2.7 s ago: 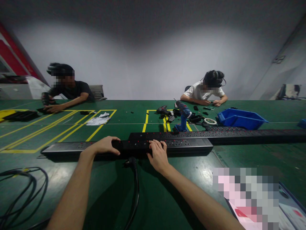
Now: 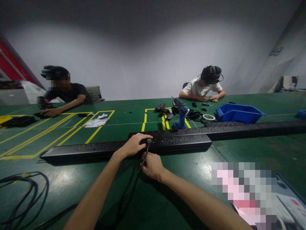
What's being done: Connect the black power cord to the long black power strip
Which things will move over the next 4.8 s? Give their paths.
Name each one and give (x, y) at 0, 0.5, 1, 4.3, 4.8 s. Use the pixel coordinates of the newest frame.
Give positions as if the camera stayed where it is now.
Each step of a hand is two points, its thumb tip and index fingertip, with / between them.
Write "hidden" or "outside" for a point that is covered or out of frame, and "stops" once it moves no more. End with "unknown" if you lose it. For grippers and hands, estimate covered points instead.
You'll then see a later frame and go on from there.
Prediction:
left hand: (147, 144)/(153, 137) (146, 143)/(151, 136) (146, 145)/(151, 137) (156, 130)/(155, 130) (153, 128)/(153, 129)

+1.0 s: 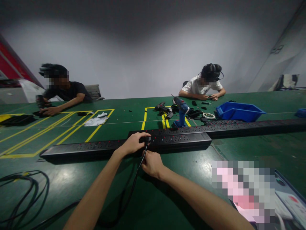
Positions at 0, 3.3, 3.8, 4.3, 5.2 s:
left hand: (146, 143)/(151, 136) (156, 128)/(155, 128) (153, 126)/(154, 128) (149, 126)/(153, 126) (149, 127)/(153, 125)

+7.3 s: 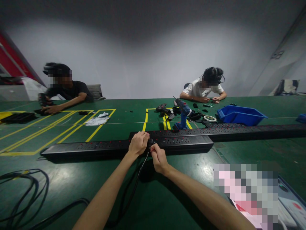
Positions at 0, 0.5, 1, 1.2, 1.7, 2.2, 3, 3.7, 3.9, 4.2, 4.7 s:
right hand: (153, 150)/(151, 153) (153, 151)/(152, 154) (154, 149)/(152, 152) (153, 147)/(151, 151) (150, 145)/(151, 153) (150, 142)/(152, 151) stops

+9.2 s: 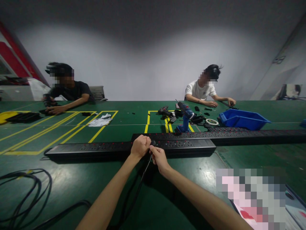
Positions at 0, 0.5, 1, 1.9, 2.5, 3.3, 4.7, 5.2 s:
black power cord: (142, 178) (139, 177) (150, 182) (148, 189) stops
long black power strip: (133, 150) (133, 150) (133, 150) (133, 150) (131, 151) (130, 151) (123, 152) (124, 152)
left hand: (149, 138)/(150, 143) (150, 139)/(149, 144) (147, 134)/(149, 144) (139, 148)/(136, 133) (137, 156)/(136, 133) unknown
right hand: (151, 145)/(151, 153) (151, 142)/(153, 150) (150, 153)/(150, 164) (163, 153)/(162, 155) (206, 142)/(212, 139) (208, 144)/(212, 144) (202, 143)/(204, 144) (201, 143)/(203, 142)

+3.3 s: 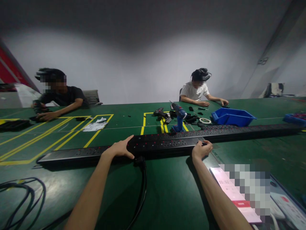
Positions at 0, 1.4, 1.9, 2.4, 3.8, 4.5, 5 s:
black power cord: (145, 188) (145, 188) (145, 188) (145, 188) (146, 190) (142, 178) (141, 178)
long black power strip: (126, 153) (120, 154) (120, 153) (120, 152) (123, 153) stops
right hand: (201, 141)/(204, 141) (195, 140)/(197, 141) (195, 141)/(196, 140) (194, 140)/(194, 139) (157, 162)/(154, 160) stops

